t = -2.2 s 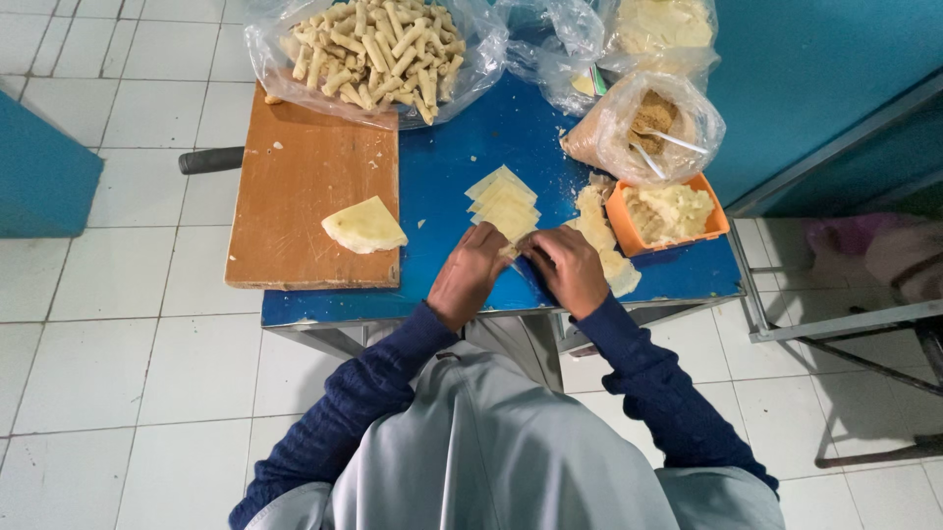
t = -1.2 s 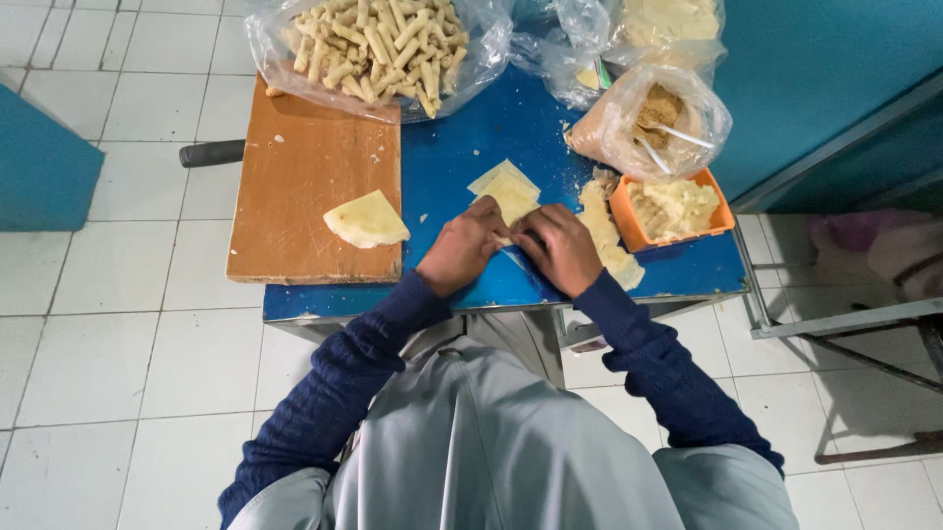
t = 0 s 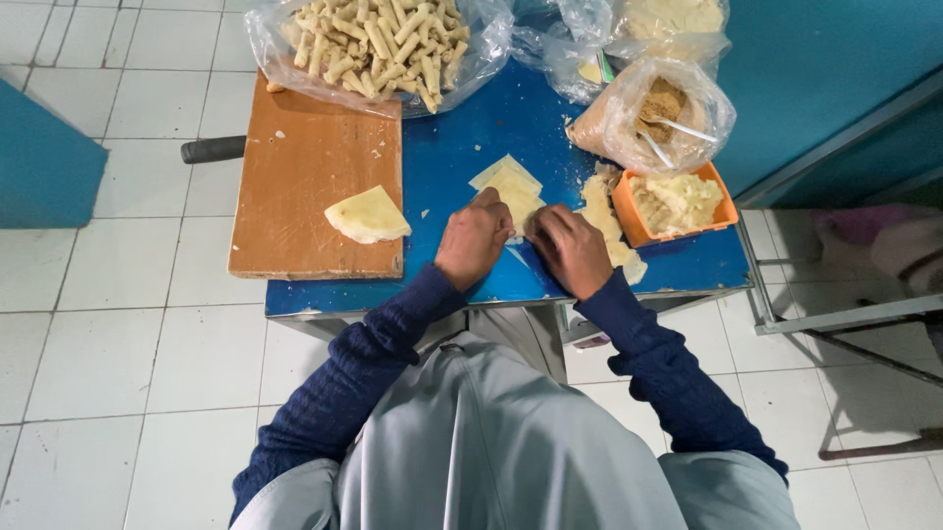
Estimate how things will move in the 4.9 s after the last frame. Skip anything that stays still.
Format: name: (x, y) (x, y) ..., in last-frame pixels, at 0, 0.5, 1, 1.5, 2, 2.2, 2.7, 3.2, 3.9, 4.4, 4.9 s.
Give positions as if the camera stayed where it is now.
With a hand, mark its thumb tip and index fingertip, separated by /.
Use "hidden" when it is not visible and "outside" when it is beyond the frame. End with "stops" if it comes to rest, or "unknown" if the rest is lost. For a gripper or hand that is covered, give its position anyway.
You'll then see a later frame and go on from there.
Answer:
thin yellow pastry wrapper: (517, 230) (517, 228) (516, 226) (512, 222) (515, 222) (516, 211) (518, 178) (511, 160) hidden hidden hidden
left hand: (512, 232)/(504, 229) (512, 229)/(507, 225) (510, 220)/(507, 218) (489, 259)/(513, 232) (485, 270)/(512, 238) (490, 269)/(513, 236) (492, 270)/(515, 240) (519, 275)/(524, 240) (514, 271)/(524, 242) (496, 236)/(483, 219) (497, 229)/(491, 225)
right hand: (531, 235)/(536, 221) (531, 232)/(532, 220) (520, 232)/(526, 219) (523, 225)/(523, 217) (530, 239)/(517, 221) (537, 232)/(513, 204) (547, 198)/(505, 156) (497, 154)/(484, 108) (699, 123)/(693, 118) (689, 129)/(699, 126) (678, 120)/(680, 120)

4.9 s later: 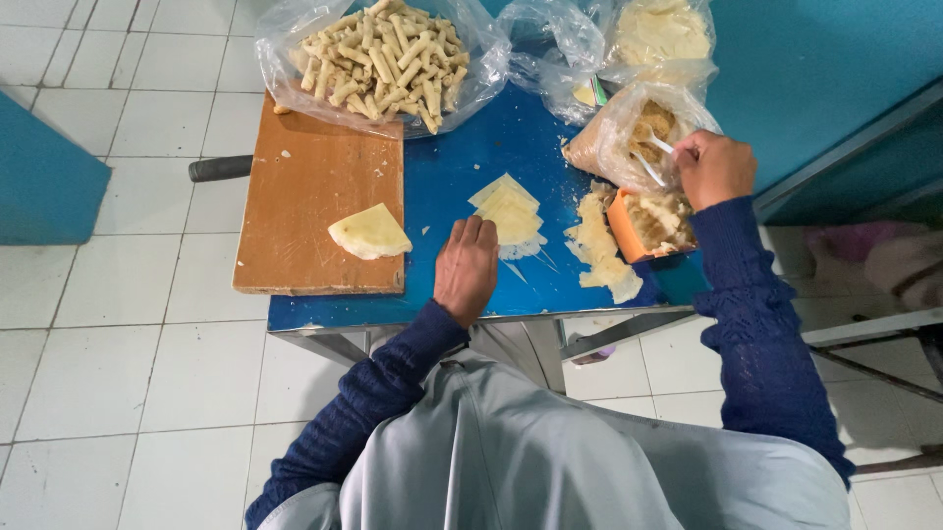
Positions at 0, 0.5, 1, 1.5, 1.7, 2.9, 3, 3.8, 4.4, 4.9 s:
white plastic spoon: (662, 143) (674, 150) (550, 239) (539, 239) (543, 236) (665, 152) stops
left hand: (495, 246)/(490, 242) (497, 249)/(491, 226) (493, 248)/(490, 214) (500, 240)/(492, 207) (504, 240)/(496, 207) (507, 263)/(508, 227) (508, 264)/(508, 227) (506, 229)/(508, 229) (503, 227)/(504, 229) (503, 243)/(505, 231)
right hand: (670, 141)/(672, 141) (697, 159)/(698, 156) (585, 252)/(580, 244) (582, 257)/(570, 242) (591, 253)/(581, 244) (541, 239)/(533, 229) (538, 247)/(529, 234) (526, 227)/(526, 219) (518, 228)/(522, 222) (520, 236)/(520, 228)

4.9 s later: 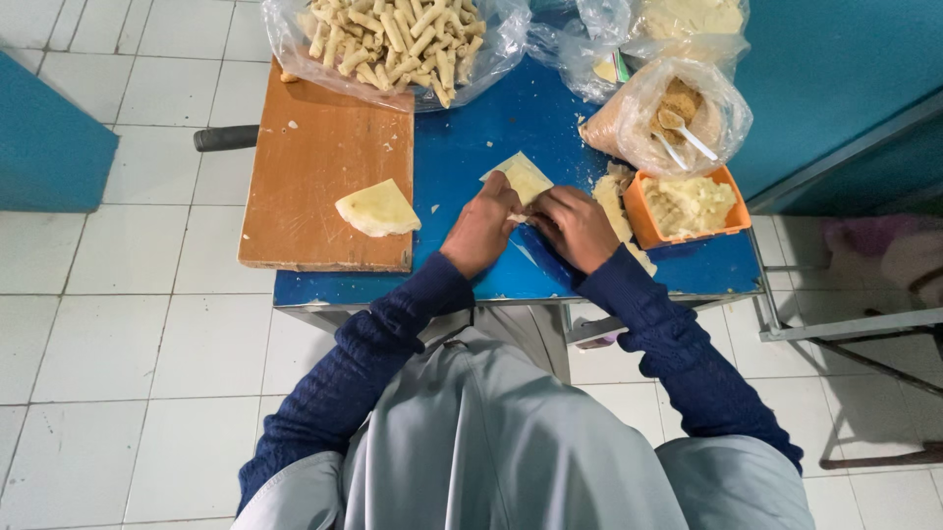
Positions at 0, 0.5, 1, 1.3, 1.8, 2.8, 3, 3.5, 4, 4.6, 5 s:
left hand: (513, 224)/(516, 211) (519, 223)/(519, 199) (516, 203)/(515, 205) (514, 218)/(516, 208) (503, 228)/(512, 207) (513, 249)/(525, 222) (513, 246)/(525, 223) (501, 217)/(488, 198) (493, 211)/(496, 201) (496, 211)/(491, 190) (495, 211)/(494, 184)
right hand: (531, 218)/(531, 210) (522, 206)/(527, 201) (529, 211)/(532, 202) (529, 208)/(532, 202) (538, 214)/(521, 187) outside (687, 74)/(682, 68) (712, 136)/(713, 135) (701, 143)/(699, 134) (688, 125)/(688, 117) (709, 168)/(703, 154)

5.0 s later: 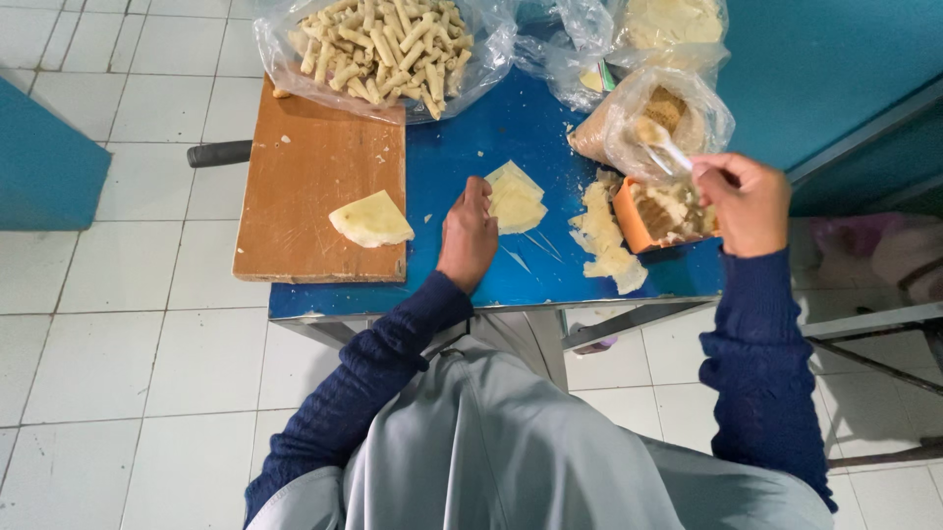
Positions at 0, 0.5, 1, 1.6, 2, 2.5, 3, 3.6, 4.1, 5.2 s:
white plastic spoon: (666, 144) (540, 212) (542, 212) (614, 172) (666, 143) stops
thin yellow pastry wrapper: (517, 209) (517, 209) (517, 209) (517, 209) (520, 210) (517, 213) (518, 207) (517, 209) (518, 198) (519, 111)
left hand: (487, 219)/(486, 193) (489, 225)/(485, 186) (484, 223)/(494, 183) (493, 207)/(493, 177) (509, 224)/(502, 189) (514, 240)/(509, 203) (512, 212)/(510, 207) (512, 207)/(509, 205) (511, 189)/(509, 192) (505, 183)/(489, 168)
right hand: (696, 173)/(689, 159) (574, 220)/(567, 213) (583, 218)/(571, 209) (643, 159)/(649, 152) (544, 215)/(548, 208) (543, 225)/(531, 208) (528, 212)/(530, 202) (516, 211)/(522, 202) (527, 208)/(522, 195) (489, 82)/(486, 45)

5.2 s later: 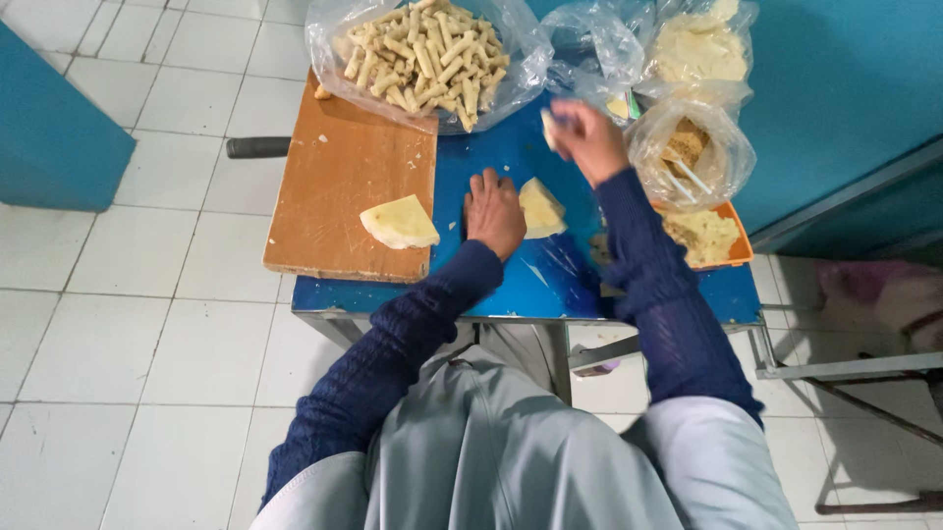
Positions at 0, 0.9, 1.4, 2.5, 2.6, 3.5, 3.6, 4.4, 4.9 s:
white plastic spoon: (685, 171) (682, 170) (688, 176) (539, 264) (536, 266) (709, 168) (698, 171) (688, 176) (688, 176)
thin yellow pastry wrapper: (539, 212) (528, 250) (515, 254) (516, 256) (516, 256) (516, 256) (516, 256) (517, 259) (515, 266)
left hand: (525, 199)/(510, 183) (505, 241)/(504, 229) (495, 271)/(489, 235) (487, 273)/(490, 243) (488, 271)/(491, 244) (500, 285)/(500, 251) (500, 288)/(502, 255) (504, 293)/(504, 259) (506, 295)/(507, 262)
right hand: (521, 100)/(521, 65) (687, 176)/(694, 168) (705, 184)/(706, 179) (579, 273)/(572, 269) (578, 274)/(572, 268) (735, 198)/(731, 191) (712, 190)/(713, 174) (544, 274)/(547, 264) (537, 282)/(527, 264)

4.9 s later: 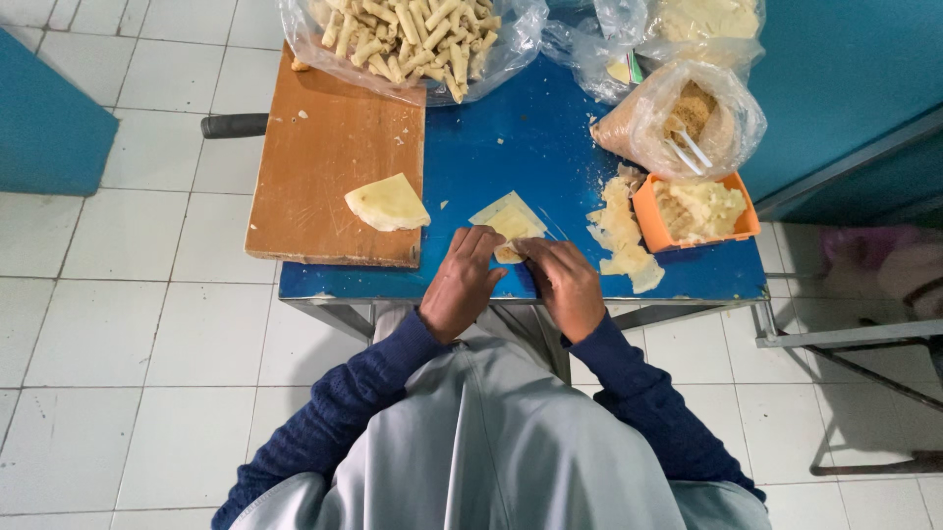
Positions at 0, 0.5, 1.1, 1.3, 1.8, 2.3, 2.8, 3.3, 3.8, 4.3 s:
thin yellow pastry wrapper: (511, 244) (512, 237) (511, 239) (511, 238) (510, 236) (515, 233) (512, 212) (491, 124) hidden hidden
left hand: (503, 274)/(503, 240) (501, 249)/(500, 244) (503, 249)/(499, 241) (504, 240)/(502, 238) (501, 231)/(498, 231) (502, 232)/(502, 230) (482, 267)/(504, 240) (488, 271)/(506, 245) (479, 275)/(510, 249) (483, 254)/(491, 239)
right hand: (535, 260)/(524, 241) (525, 238)/(525, 233) (519, 248)/(517, 238) (515, 247)/(519, 240) (513, 246)/(522, 236) (531, 258)/(519, 230) (546, 218)/(513, 177) (486, 107)/(472, 79) (641, 217)/(634, 215) (654, 277)/(660, 272)

